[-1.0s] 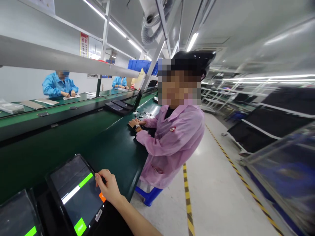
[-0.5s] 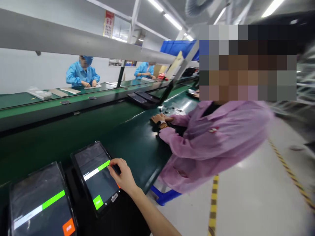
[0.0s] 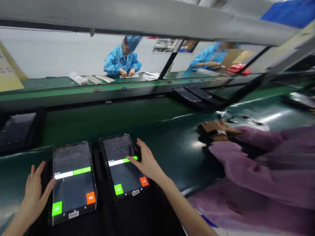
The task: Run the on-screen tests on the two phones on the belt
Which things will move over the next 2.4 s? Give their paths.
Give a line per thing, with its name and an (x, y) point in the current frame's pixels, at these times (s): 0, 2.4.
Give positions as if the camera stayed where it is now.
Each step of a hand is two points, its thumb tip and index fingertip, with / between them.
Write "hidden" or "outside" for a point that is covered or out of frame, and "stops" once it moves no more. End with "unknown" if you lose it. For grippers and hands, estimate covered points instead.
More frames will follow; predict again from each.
left hand: (54, 179)/(46, 162) (55, 155)/(47, 145)
right hand: (128, 157)/(136, 141) (125, 143)/(130, 134)

